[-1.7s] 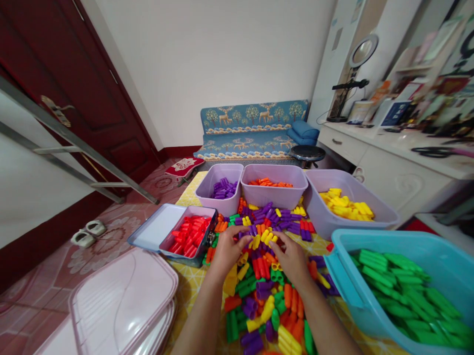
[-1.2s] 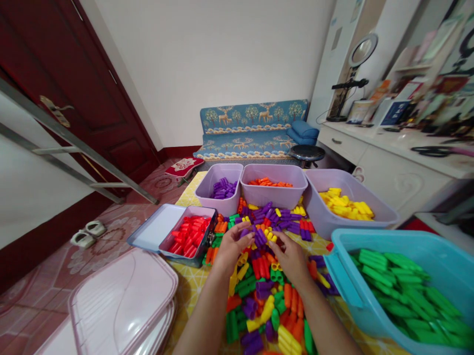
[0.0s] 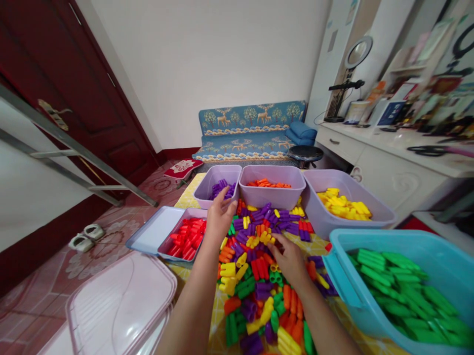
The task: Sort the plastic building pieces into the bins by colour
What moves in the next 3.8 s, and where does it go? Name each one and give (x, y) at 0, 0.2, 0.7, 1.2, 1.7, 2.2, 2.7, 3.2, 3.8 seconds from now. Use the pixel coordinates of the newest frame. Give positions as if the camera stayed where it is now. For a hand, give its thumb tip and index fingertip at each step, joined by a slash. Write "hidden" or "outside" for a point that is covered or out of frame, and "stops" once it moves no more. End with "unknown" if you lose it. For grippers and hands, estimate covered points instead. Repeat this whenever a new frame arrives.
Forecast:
purple building piece: hidden hidden hidden (261, 234) (225, 187) hidden hidden hidden hidden
left hand: (237, 203)/(230, 189) (247, 230)/(251, 215) (251, 238)/(260, 234) (260, 236)/(257, 226) (229, 201)/(221, 190) (260, 242)/(266, 229) (261, 237)/(262, 234) (256, 237)/(260, 236) (249, 232)/(252, 232)
right hand: (270, 242)/(269, 235) (270, 242)/(267, 235) (271, 242)/(269, 233) (266, 245)/(263, 234) (266, 245)/(263, 239) (268, 244)/(264, 237) (268, 244)/(267, 229) (268, 248)/(266, 244) (281, 233)/(279, 228)

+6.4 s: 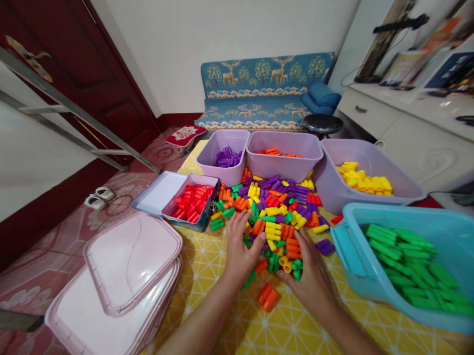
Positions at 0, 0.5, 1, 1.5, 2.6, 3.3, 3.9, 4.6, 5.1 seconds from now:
green building piece: hidden hidden (269, 212) (274, 213) (385, 206) hidden hidden hidden hidden
orange building piece: hidden hidden hidden hidden hidden hidden (256, 211) (262, 215) (269, 224)
left hand: (262, 234)/(253, 213) (267, 217)/(264, 197) (258, 209)/(257, 200) (268, 219)/(267, 205) (259, 212)/(262, 208) (258, 213)/(263, 209) (256, 211)/(259, 206) (252, 208)/(259, 207) (247, 206)/(255, 204)
right hand: (281, 266)/(297, 231) (269, 229)/(282, 204) (265, 218)/(263, 204) (279, 215)/(277, 210) (380, 214)/(354, 194) (276, 211)/(276, 198) (268, 219)/(268, 205) (267, 218)/(268, 211) (273, 224)/(271, 219)

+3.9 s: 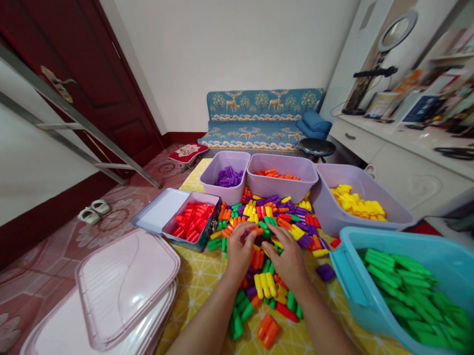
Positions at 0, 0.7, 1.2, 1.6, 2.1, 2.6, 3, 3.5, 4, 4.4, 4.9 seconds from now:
orange building piece: (256, 232) (262, 236) (268, 246) hidden hidden hidden hidden hidden hidden hidden hidden
red building piece: hidden hidden hidden hidden hidden (261, 218) (261, 217) (256, 217) (245, 211) (244, 211) (200, 198)
left hand: (256, 232)/(258, 227) (252, 229)/(259, 228) (247, 227)/(255, 225) (251, 231)/(255, 227) (261, 218)/(265, 203) (256, 220)/(260, 214) (261, 223)/(263, 211) (257, 221)/(258, 214) (252, 215)/(251, 210) (250, 213)/(249, 208) (202, 202)/(196, 205)
right hand: (268, 241)/(267, 226) (267, 240)/(267, 232) (273, 246)/(270, 241) (296, 216)/(300, 204) (282, 231)/(285, 214) (278, 234)/(279, 213) (279, 233)/(276, 218) (280, 230)/(277, 222) (282, 230)/(281, 218) stops

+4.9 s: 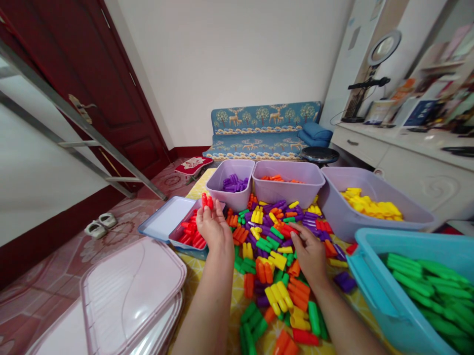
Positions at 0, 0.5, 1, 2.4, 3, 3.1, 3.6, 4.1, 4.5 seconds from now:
purple building piece: hidden hidden hidden hidden (259, 220) (255, 213) (234, 180) hidden hidden
left hand: (209, 207)/(203, 209) (249, 206)/(245, 202) (289, 232)/(290, 225) (270, 243)/(272, 222) (266, 222)/(265, 217) (261, 215)/(257, 207) (241, 184)/(228, 179) (266, 228)/(271, 211) (266, 234)/(274, 215)
right hand: (294, 233)/(290, 225) (293, 234)/(289, 226) (295, 232)/(289, 231) (289, 234)/(292, 220) (282, 239)/(281, 224) (282, 239)/(281, 224) (283, 238)/(280, 227) (283, 236)/(283, 222) (280, 241)/(279, 223)

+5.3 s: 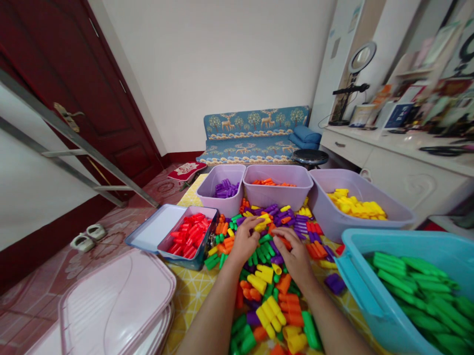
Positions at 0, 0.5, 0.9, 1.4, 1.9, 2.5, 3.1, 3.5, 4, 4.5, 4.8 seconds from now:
yellow building piece: (262, 223) (271, 227) (361, 191) hidden hidden hidden hidden hidden hidden hidden hidden
yellow building piece: hidden (257, 227) (257, 225) (263, 228) (265, 236) (349, 190) hidden hidden hidden hidden hidden
left hand: (256, 234)/(266, 220) (258, 232)/(266, 227) (257, 229)/(260, 221) (262, 227)/(260, 221) (261, 224)/(261, 224) (259, 222)/(260, 222) (251, 242)/(250, 234) (258, 249)/(266, 232) (261, 245)/(268, 228) (262, 239)/(269, 234) (268, 238)/(269, 231)
right hand: (276, 237)/(272, 232) (279, 233)/(271, 230) (315, 217)/(328, 200) (270, 235)/(273, 218) (268, 239)/(265, 230) (298, 220)/(309, 203) (280, 235)/(281, 232) (277, 237)/(275, 231) stops

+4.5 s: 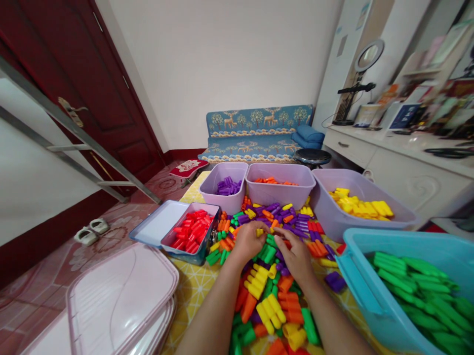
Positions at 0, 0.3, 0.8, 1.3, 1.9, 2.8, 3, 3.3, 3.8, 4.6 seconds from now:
yellow building piece: (261, 232) (264, 230) (266, 231) (273, 236) hidden hidden hidden hidden hidden hidden
green building piece: hidden hidden hidden hidden hidden (274, 235) (276, 234) (367, 228) hidden hidden
left hand: (263, 236)/(270, 232) (270, 235)/(270, 229) (266, 239)/(270, 221) (267, 232)/(268, 221) (258, 252)/(263, 235) (271, 239)/(274, 234) (266, 239)/(267, 229) (267, 241)/(267, 230) (266, 242)/(270, 227) (273, 245)/(280, 235)
right hand: (278, 236)/(274, 228) (276, 237)/(274, 228) (272, 240)/(269, 231) (275, 240)/(272, 233) (280, 234)/(276, 233) (275, 239)/(274, 232) (279, 237)/(280, 232) (357, 235)/(349, 217) (285, 242)/(285, 229) (278, 239)/(278, 225)

